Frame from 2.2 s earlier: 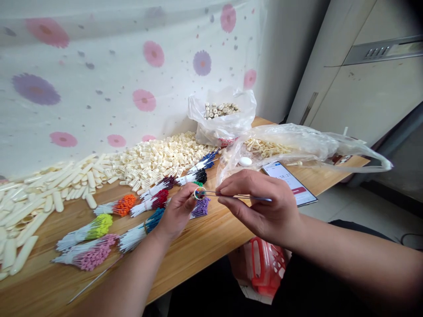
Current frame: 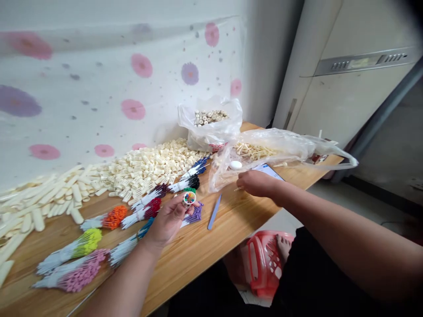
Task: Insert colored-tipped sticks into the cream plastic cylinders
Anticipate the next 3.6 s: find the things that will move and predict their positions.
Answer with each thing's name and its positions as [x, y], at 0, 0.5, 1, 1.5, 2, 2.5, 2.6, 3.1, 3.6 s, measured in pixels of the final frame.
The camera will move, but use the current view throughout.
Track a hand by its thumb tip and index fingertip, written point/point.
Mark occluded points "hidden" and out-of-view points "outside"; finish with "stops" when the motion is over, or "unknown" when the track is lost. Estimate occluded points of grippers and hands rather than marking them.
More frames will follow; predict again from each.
cream pen barrel filled with colored sticks: [189, 200] [193, 212] [194, 216] [194, 210] [197, 205] [200, 212] [199, 212] [196, 209] [202, 211]
cream cap with stem: [234, 189] [210, 209] [202, 214] [202, 208] [205, 195] [201, 187] [199, 188] [196, 185] [215, 190]
left hand: [182, 208]/[195, 208] [191, 211]/[200, 216] [194, 216]/[203, 215] [194, 212]/[201, 212] [198, 210]/[197, 213] [203, 209]/[208, 215] [202, 208]/[207, 214] [197, 205]/[203, 209] [205, 206]/[208, 212]
right hand: [245, 186]/[240, 190] [220, 225]/[218, 215] [203, 233]/[202, 216] [202, 223]/[209, 209] [211, 194]/[210, 200] [205, 192]/[199, 187] [203, 195]/[198, 186] [197, 204]/[192, 177] [215, 186]/[212, 189]

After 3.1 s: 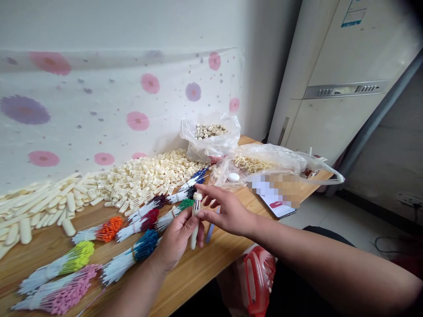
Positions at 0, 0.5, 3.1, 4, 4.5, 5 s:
cream cap with stem: [198, 195] [216, 201] hidden hidden hidden hidden
long cream pen barrel: hidden hidden hidden [55, 237] [55, 237] [61, 215]
right hand: [198, 215]/[194, 188] [216, 197]/[212, 200] [224, 228]/[224, 230] [225, 244]/[222, 246] [225, 242]/[222, 243] [207, 228]/[204, 235]

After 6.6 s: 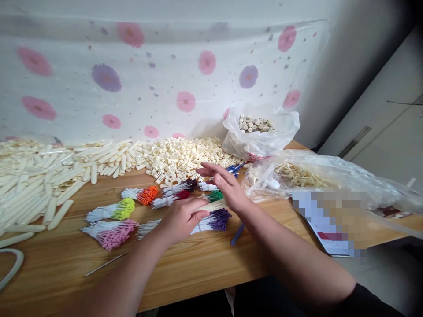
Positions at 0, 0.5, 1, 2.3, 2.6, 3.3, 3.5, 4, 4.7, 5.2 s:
long cream pen barrel: [204, 209] [207, 212] [205, 212] hidden hidden [193, 199] [192, 200] hidden hidden [171, 186]
left hand: [207, 209]/[209, 208] [209, 212]/[211, 214] [208, 213]/[207, 217] unknown
right hand: [215, 176]/[202, 165] [218, 176]/[208, 158] [215, 182]/[207, 160] [195, 190]/[201, 192] [194, 182]/[202, 191] [198, 191]/[200, 193] [197, 193]/[201, 193] [203, 203]/[208, 198] [203, 198]/[208, 192] [180, 181]/[183, 176]

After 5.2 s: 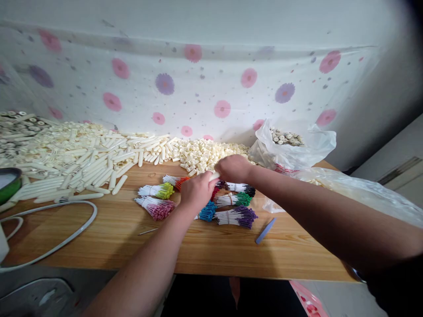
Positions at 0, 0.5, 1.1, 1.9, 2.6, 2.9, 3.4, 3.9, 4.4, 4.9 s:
long cream pen barrel: [212, 177] [170, 163] [173, 168] [175, 171] [193, 183] [194, 183] [198, 188] [200, 187] [202, 183] [200, 185]
short slotted cream cylinder: hidden [173, 156] [176, 161] [179, 164] [198, 175] [197, 176] [202, 189] [205, 189] [211, 185] [209, 184]
orange-tipped stick: hidden hidden hidden hidden [199, 193] [204, 191] [236, 186] [219, 185] [214, 182] [209, 183]
left hand: [214, 178]/[208, 181] [176, 166]/[175, 167] [176, 171]/[176, 172] [177, 175]/[177, 176] [205, 189]/[203, 193] [208, 189]/[204, 194] [211, 187]/[211, 188] [214, 192]/[212, 188] [209, 188]/[211, 181] [210, 187]/[209, 180]
right hand: [216, 175]/[218, 172] [181, 179]/[183, 174] [178, 180]/[183, 176] [187, 179]/[189, 176] [212, 187]/[209, 180] [211, 185]/[209, 186] [245, 189]/[241, 188] [224, 189]/[221, 187] [220, 184]/[218, 184] [218, 184]/[215, 187]

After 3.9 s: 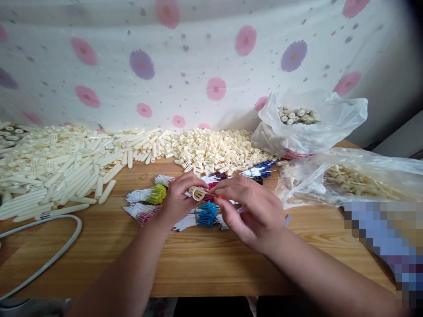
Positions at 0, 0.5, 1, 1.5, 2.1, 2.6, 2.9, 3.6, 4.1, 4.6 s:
long cream pen barrel: [192, 192] [194, 186] [191, 189] [110, 165] [137, 187] [147, 192] [175, 203] [183, 211] [184, 214] [186, 216]
short slotted cream cylinder: [198, 194] [206, 187] [204, 186] [112, 154] [143, 177] [154, 182] [183, 192] [187, 212] [190, 218] [192, 222]
orange-tipped stick: [210, 195] [208, 185] [204, 185] hidden hidden hidden hidden hidden hidden hidden
yellow-tipped stick: hidden hidden hidden hidden hidden [171, 205] [191, 198] [204, 204] [209, 227] [208, 225]
left hand: [210, 196]/[208, 191] [202, 192]/[205, 181] [205, 191]/[204, 181] [114, 161]/[125, 163] [140, 189]/[142, 189] [158, 193]/[159, 195] [191, 204]/[188, 213] [200, 203]/[200, 206] [202, 205]/[199, 210] [206, 208]/[201, 213]
right hand: [219, 201]/[213, 200] [215, 188]/[212, 190] [213, 188]/[209, 193] [186, 195]/[184, 199] [159, 190]/[162, 190] [188, 191]/[187, 196] [194, 201]/[192, 199] [218, 199]/[217, 202] [227, 235]/[217, 243] [221, 235]/[211, 241]

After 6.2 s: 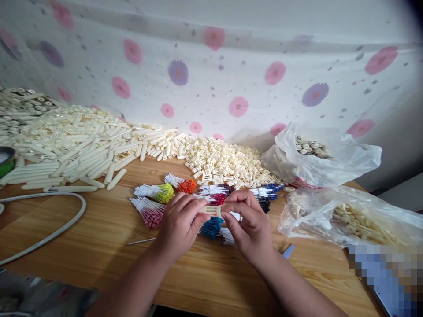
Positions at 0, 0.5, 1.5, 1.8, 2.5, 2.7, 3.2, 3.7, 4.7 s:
long cream pen barrel: [202, 210] [191, 205] [131, 238] [183, 205] [216, 193] [218, 196] [219, 194] [221, 202] [226, 199]
short slotted cream cylinder: [214, 211] [204, 204] [121, 217] [169, 180] [203, 172] [203, 175] [213, 182] [224, 205] [235, 202]
pink-tipped stick: hidden hidden [160, 234] [202, 206] [227, 191] [230, 192] [246, 192] [284, 225] hidden
left hand: [209, 214]/[209, 205] [190, 205]/[193, 201] [161, 225]/[158, 221] [204, 190]/[196, 189] [230, 181]/[223, 183] [231, 185]/[225, 186] [240, 196]/[235, 196] [240, 202]/[237, 207] [241, 213]/[235, 199]
right hand: [225, 213]/[220, 214] [228, 210]/[221, 205] [171, 241]/[169, 240] [217, 228]/[218, 218] [233, 206]/[233, 202] [237, 206]/[237, 202] [263, 203]/[265, 202] [320, 244]/[315, 252] [259, 207]/[251, 204]

